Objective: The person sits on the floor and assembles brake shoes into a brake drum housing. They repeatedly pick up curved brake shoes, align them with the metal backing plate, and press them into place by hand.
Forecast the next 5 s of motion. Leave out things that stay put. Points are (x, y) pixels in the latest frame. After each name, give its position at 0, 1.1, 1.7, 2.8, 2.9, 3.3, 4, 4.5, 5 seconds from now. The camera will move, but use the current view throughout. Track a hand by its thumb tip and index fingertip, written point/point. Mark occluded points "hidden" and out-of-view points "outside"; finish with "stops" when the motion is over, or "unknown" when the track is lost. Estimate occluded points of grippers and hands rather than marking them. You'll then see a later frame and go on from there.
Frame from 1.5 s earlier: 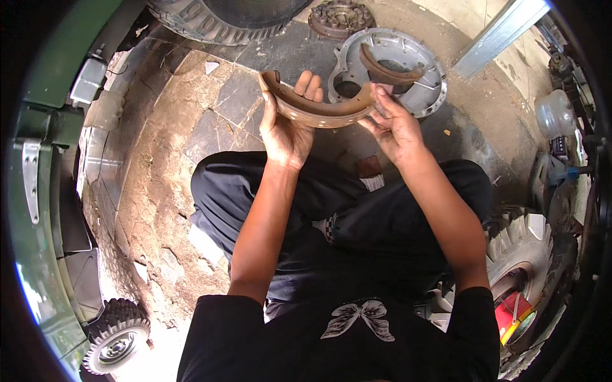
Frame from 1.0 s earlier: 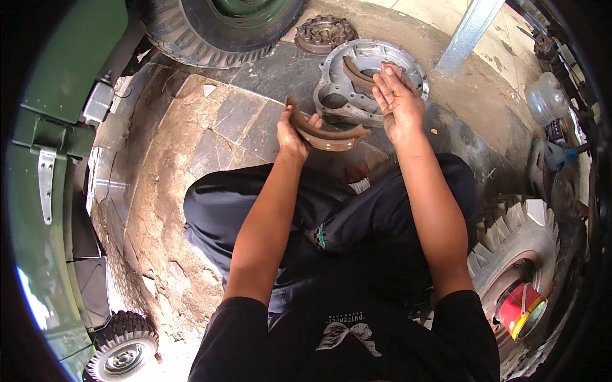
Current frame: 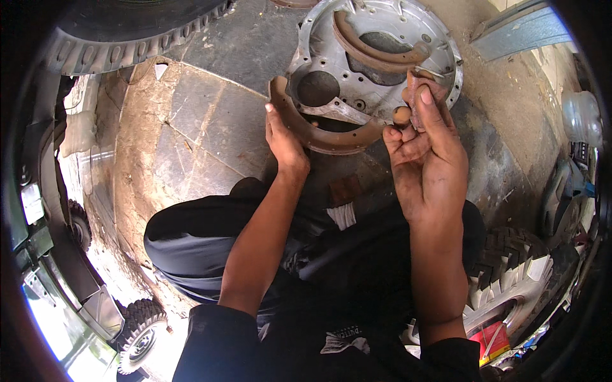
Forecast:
rusty curved brake shoe: (320, 139) (327, 136) (318, 123) (322, 131) (324, 129) (326, 130) (326, 131) (325, 133) (336, 130)
folded reddish sandpaper: (419, 94) (327, 80) (302, 83) (306, 83) (306, 71) (308, 76) (308, 76) (312, 80) (308, 70)
left hand: (265, 106)/(279, 98) (275, 105)/(308, 96) (281, 107)/(306, 100) (280, 107)/(305, 96) (282, 106)/(307, 97) (283, 105)/(307, 97) (281, 105)/(304, 96) (281, 107)/(307, 100) (286, 106)/(310, 99)
right hand: (430, 94)/(421, 81) (319, 92)/(321, 84) (298, 91)/(300, 84) (292, 88)/(303, 83) (295, 78)/(305, 74) (296, 85)/(306, 78) (292, 82)/(305, 77) (297, 86)/(309, 81) (292, 78)/(308, 72)

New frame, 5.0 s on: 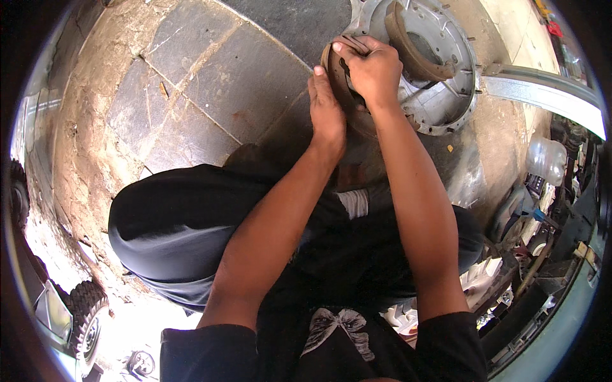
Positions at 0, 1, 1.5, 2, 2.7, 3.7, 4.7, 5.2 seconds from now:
rusty curved brake shoe: (353, 113) (351, 117) (351, 117) (356, 117) (355, 116) (357, 119) (340, 90) (351, 97)
folded reddish sandpaper: (354, 45) (378, 34) (357, 48) (348, 40) (352, 44) (354, 44) (456, 134) (449, 102)
left hand: (310, 72)/(328, 72) (308, 69)/(329, 69) (311, 68)/(337, 72) (312, 73)/(327, 73) (311, 68)/(331, 68) (314, 69)/(331, 69) (363, 78)/(334, 51) (356, 113)/(359, 76)
right hand: (335, 46)/(349, 46) (360, 33)/(358, 27) (340, 49)/(347, 43) (334, 40)/(340, 33) (339, 45)/(346, 38) (341, 44)/(347, 38) (448, 129)/(449, 120) (437, 93)/(437, 85)

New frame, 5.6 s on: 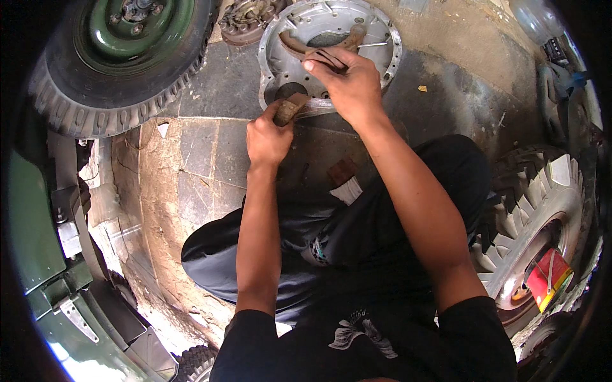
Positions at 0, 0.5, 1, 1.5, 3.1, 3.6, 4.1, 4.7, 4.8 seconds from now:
rusty curved brake shoe: (286, 114) (288, 111) (294, 110) (299, 110) (297, 113) (298, 108) (299, 109) (291, 111) (277, 121)
folded reddish sandpaper: (328, 60) (322, 63) (306, 88) (311, 81) (317, 87) (315, 79) (318, 81) (327, 55) (330, 50)
left hand: (290, 118)/(281, 100) (291, 116)/(282, 100) (295, 120)/(282, 112) (298, 125)/(286, 110) (297, 124)/(285, 111) (297, 122)/(286, 107) (297, 122)/(284, 110) (290, 122)/(278, 112) (281, 130)/(271, 119)
right hand: (307, 64)/(313, 57) (304, 68)/(311, 61) (292, 94)/(300, 88) (296, 87)/(308, 83) (299, 94)/(314, 88) (298, 87)/(311, 82) (300, 86)/(315, 82) (303, 59)/(311, 61) (306, 48)/(313, 52)

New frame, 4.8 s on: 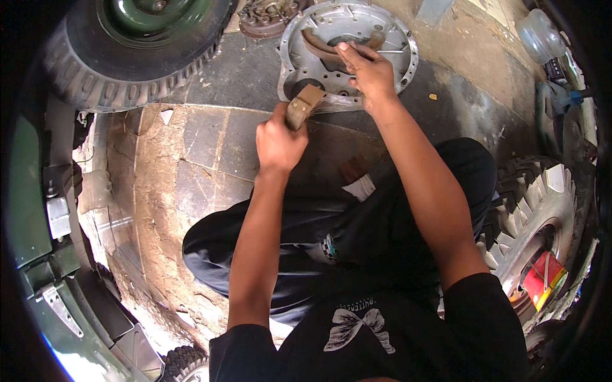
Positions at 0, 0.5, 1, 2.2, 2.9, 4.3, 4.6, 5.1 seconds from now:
rusty curved brake shoe: (298, 113) (266, 160) (269, 170) (275, 170) (272, 167) (278, 169) (275, 165) (274, 165)
folded reddish sandpaper: (359, 51) (355, 51) (328, 61) (283, 120) (281, 127) (296, 121) (291, 126) (289, 122)
left hand: (301, 122)/(292, 110) (275, 153)/(261, 142) (231, 146)/(237, 130) (259, 136)/(253, 131) (267, 133)/(256, 130) (281, 134)/(270, 126) (275, 132)/(263, 126) (272, 131)/(261, 128)
right hand: (338, 45)/(340, 50) (337, 46)/(339, 50) (320, 60)/(321, 58) (282, 110)/(281, 106) (277, 121)/(280, 116) (295, 110)/(294, 104) (292, 116)/(290, 108) (283, 119)/(282, 112)

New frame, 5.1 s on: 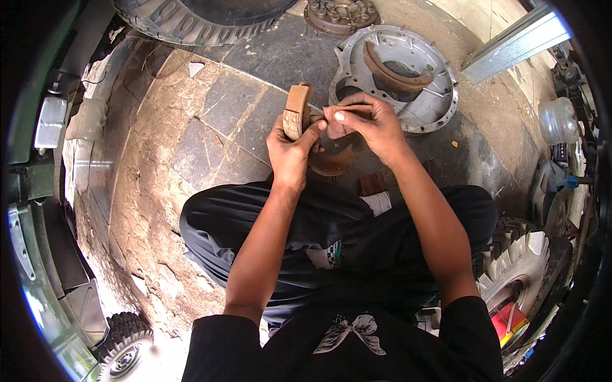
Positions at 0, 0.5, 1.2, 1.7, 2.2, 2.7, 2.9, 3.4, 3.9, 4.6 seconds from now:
rusty curved brake shoe: (311, 156) (309, 156) (311, 157) (327, 163) (325, 160) (337, 160) (341, 164) (348, 164) stops
folded reddish sandpaper: (340, 120) (336, 129) (336, 129) (395, 89) (393, 81) (354, 104) (352, 101) (347, 97) (349, 100) (350, 106)
left hand: (321, 122)/(309, 116) (318, 123)/(306, 110) (321, 124)/(312, 113) (319, 107)/(322, 117) (325, 107)/(325, 120) (332, 104)/(335, 122) (327, 102)/(335, 123) (325, 102)/(342, 125) stops
right hand: (337, 116)/(336, 109) (328, 124)/(327, 121) (328, 120)/(322, 115) (379, 83)/(374, 81) (378, 78)/(380, 78) (345, 105)/(349, 99) (343, 102)/(346, 98) (340, 101)/(344, 97) (341, 103)/(346, 98) (343, 108)/(347, 103)

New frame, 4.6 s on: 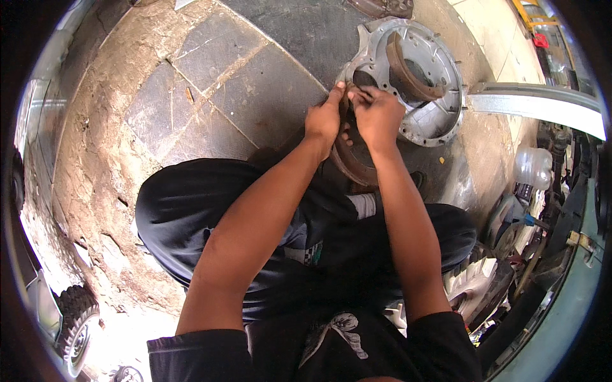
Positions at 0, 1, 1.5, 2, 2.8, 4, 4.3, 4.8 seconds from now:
rusty curved brake shoe: (342, 157) (348, 160) (348, 158) (346, 159) (349, 163) (326, 165) (328, 175) (327, 157)
folded reddish sandpaper: (361, 94) (361, 92) (360, 95) (357, 98) (368, 92) (432, 129) (420, 126) (416, 125)
left hand: (341, 82)/(345, 110) (345, 82)/(351, 115) (345, 83)/(350, 113) (344, 83)/(350, 114) (345, 81)/(351, 111) (307, 78)/(342, 105) (304, 103)/(328, 115) (285, 98)/(315, 108)
right hand: (353, 93)/(358, 89) (355, 95)/(356, 89) (355, 97)/(358, 91) (354, 96)/(355, 88) (356, 96)/(358, 88) (424, 123)/(416, 114) (413, 125)/(401, 114) (407, 122)/(403, 111)

